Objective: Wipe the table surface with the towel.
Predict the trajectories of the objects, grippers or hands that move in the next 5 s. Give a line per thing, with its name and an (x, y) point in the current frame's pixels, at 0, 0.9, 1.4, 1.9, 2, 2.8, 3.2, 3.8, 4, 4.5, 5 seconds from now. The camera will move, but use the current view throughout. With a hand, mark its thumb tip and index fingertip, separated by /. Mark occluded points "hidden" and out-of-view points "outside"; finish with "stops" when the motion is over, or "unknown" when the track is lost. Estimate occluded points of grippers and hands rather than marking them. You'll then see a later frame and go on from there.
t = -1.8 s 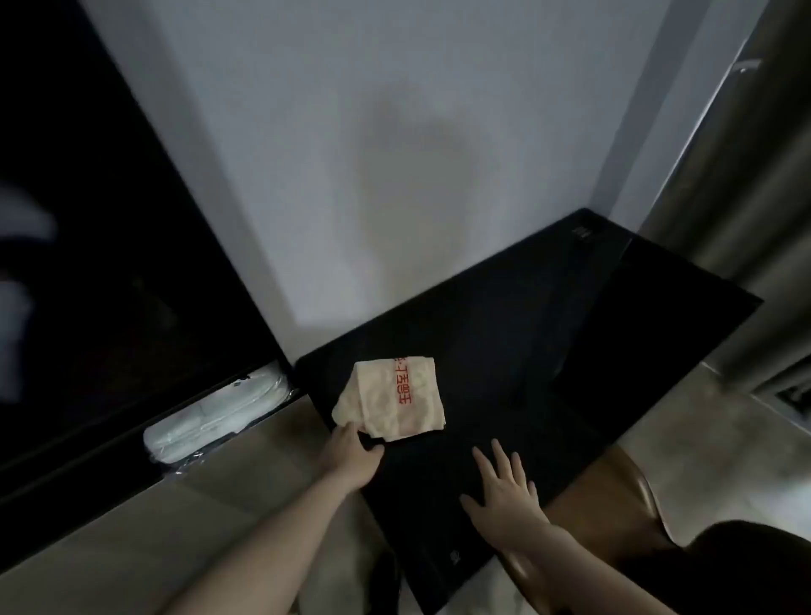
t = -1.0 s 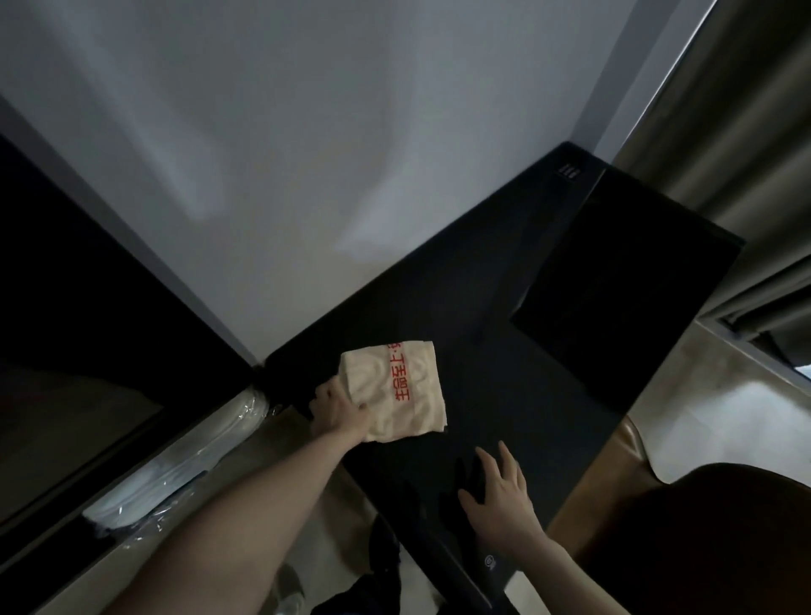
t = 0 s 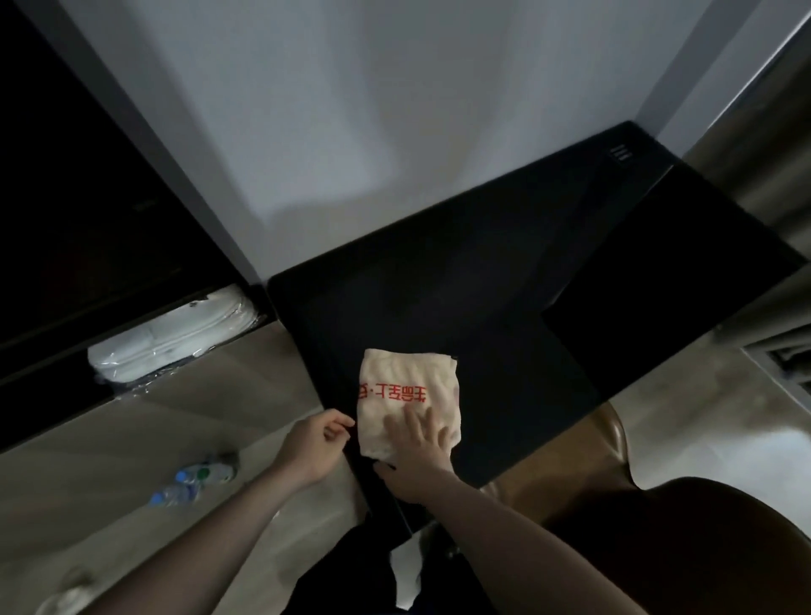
cream towel with red lettering: (408, 402) (474, 438) (557, 396) (578, 386) (580, 384) (704, 298) (738, 267) (774, 244) (770, 249) (688, 304) (591, 353)
left hand: (342, 434)/(354, 428) (349, 423)/(357, 410) (421, 402)/(424, 388) (440, 416)/(448, 384) (442, 406)/(452, 373) (608, 278)/(601, 253) (634, 255)/(620, 231) (629, 257)/(618, 234) (631, 256)/(619, 232) (592, 280)/(596, 264) (418, 338)/(404, 319)
right hand: (379, 464)/(390, 415) (421, 444)/(469, 415) (509, 406)/(546, 380) (531, 397)/(565, 372) (534, 394)/(569, 371) (659, 300)/(698, 289) (697, 267)/(734, 257) (737, 238)/(767, 234) (735, 241)/(763, 237) (652, 305)/(679, 291) (548, 355)/(570, 340)

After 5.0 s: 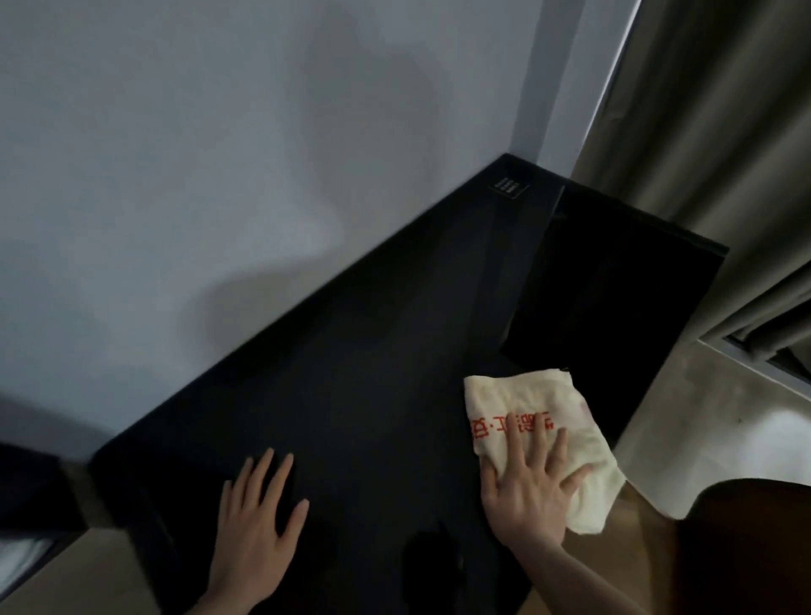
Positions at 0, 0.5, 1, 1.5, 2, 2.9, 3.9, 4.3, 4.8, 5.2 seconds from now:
cream towel with red lettering: (540, 443) (533, 432) (446, 526) outside (376, 608) (550, 421) (633, 300) (660, 250) (664, 246) (628, 308)
left hand: (302, 497)/(288, 462) (296, 504)/(284, 462) (290, 513)/(277, 463) (280, 514)/(283, 461) (288, 523)/(288, 457) (431, 425)/(425, 372) (514, 310)/(491, 282) (515, 305)/(491, 281) (513, 305)/(490, 279) (508, 313)/(492, 289)
right hand: (487, 461)/(512, 426) (484, 445)/(511, 407) (385, 541)/(422, 491) outside/(329, 610) outside/(362, 553) (500, 427)/(527, 389) (598, 307)/(614, 282) (626, 253)/(641, 235) (624, 250)/(641, 233) (589, 314)/(605, 289)

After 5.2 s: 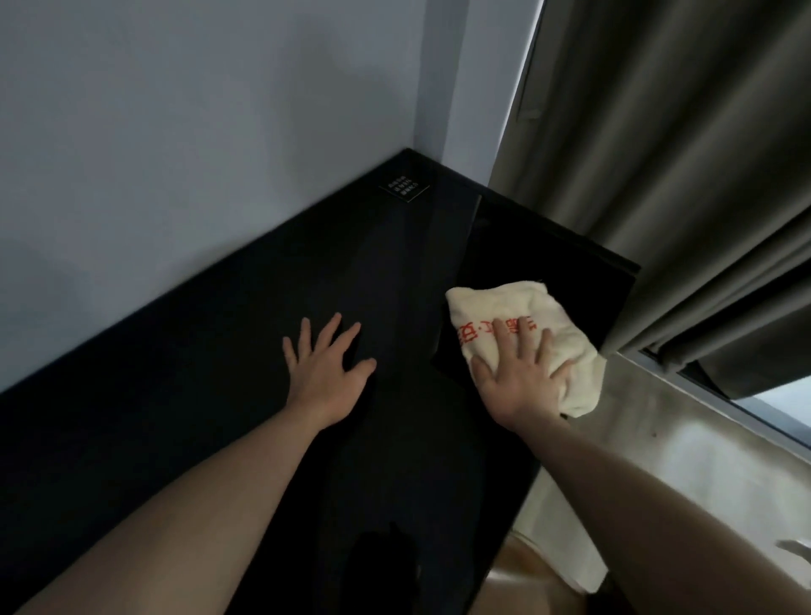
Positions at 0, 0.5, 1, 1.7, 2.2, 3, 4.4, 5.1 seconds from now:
cream towel with red lettering: (523, 346) (448, 479) (426, 500) outside outside outside (268, 473) (425, 342)
left hand: (373, 357)/(357, 321) outside/(38, 575) outside/(28, 573) outside outside outside (317, 492)/(284, 415) (466, 353)/(435, 302)
right hand: (476, 355)/(499, 320) (386, 502)/(421, 443) (358, 511)/(404, 453) outside outside outside (445, 493)/(464, 444) (554, 319)/(560, 298)

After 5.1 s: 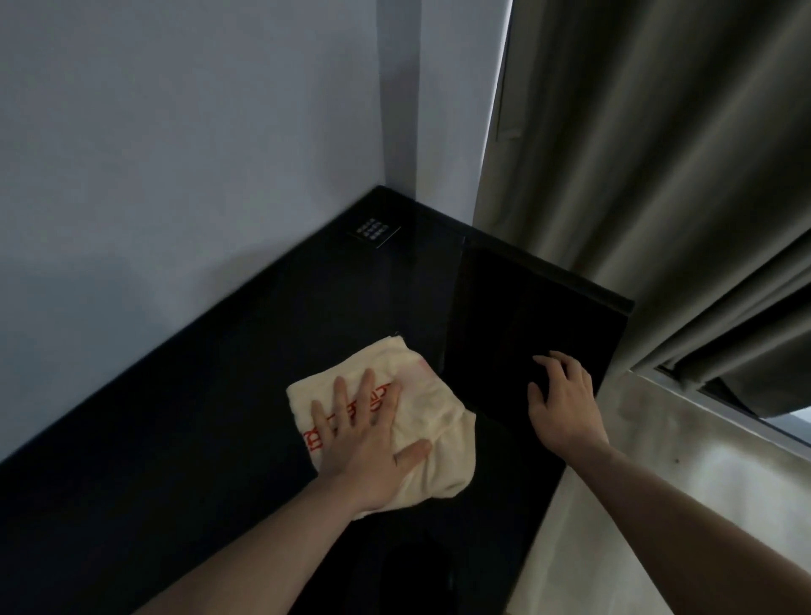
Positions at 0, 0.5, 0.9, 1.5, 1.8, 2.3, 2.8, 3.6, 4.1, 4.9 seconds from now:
cream towel with red lettering: (385, 422) (482, 317) (505, 295) (496, 294) (529, 287) (507, 364) (430, 481) outside outside outside
left hand: (431, 434)/(397, 373) (519, 326)/(490, 284) (512, 289)/(491, 268) (394, 368)/(369, 329) (393, 367)/(370, 329) (367, 388)/(360, 348) (176, 613)/(159, 520) outside outside outside
right hand: (533, 382)/(540, 354) (564, 351)/(571, 321) (561, 362)/(574, 318) (453, 296)/(484, 261) (489, 282)/(516, 260) (468, 353)/(496, 327) (382, 478)/(419, 427) outside outside outside

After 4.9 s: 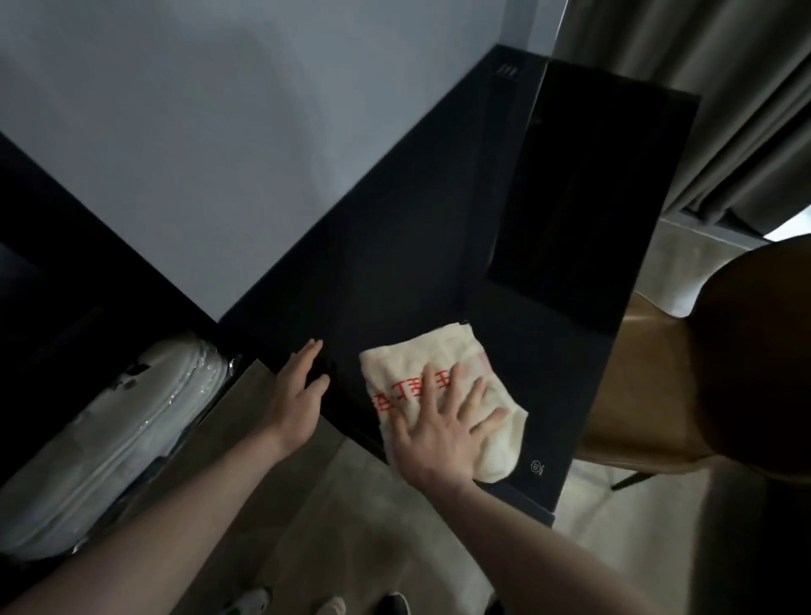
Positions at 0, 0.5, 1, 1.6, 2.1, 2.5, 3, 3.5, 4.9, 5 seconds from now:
cream towel with red lettering: (441, 401) (403, 388) (396, 352) (429, 297) (480, 243) (487, 228) (488, 223) (567, 161) (593, 82) (592, 92)
left hand: (324, 373)/(319, 338) (453, 385)/(405, 339) (447, 360)/(401, 313) (479, 301)/(434, 264) (524, 244)/(477, 214) (531, 219)/(487, 198) (417, 226)/(411, 214) (485, 191)/(457, 174) (499, 134)/(468, 124) (499, 134)/(468, 123)
right hand: (397, 403)/(434, 364) (505, 367)/(513, 324) (523, 334)/(534, 298) (553, 265)/(560, 237) (582, 228)/(582, 205) (583, 223)/(587, 196) (460, 234)/(467, 199) (540, 164)/(550, 143) (567, 82)/(579, 72) (567, 95)/(579, 83)

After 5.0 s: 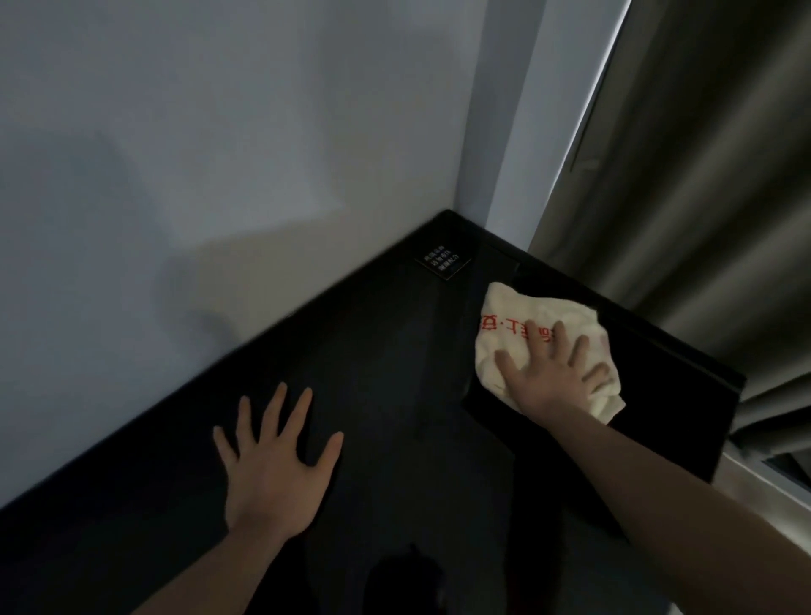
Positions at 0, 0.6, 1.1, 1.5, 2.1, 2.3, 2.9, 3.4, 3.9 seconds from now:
cream towel with red lettering: (546, 351) (521, 369) (473, 494) outside outside outside outside outside outside
left hand: (338, 427)/(303, 381) (334, 431)/(302, 386) (239, 574)/(239, 498) outside outside outside outside outside outside
right hand: (500, 350)/(531, 323) (471, 368)/(504, 338) (408, 499)/(455, 445) outside outside outside outside outside outside

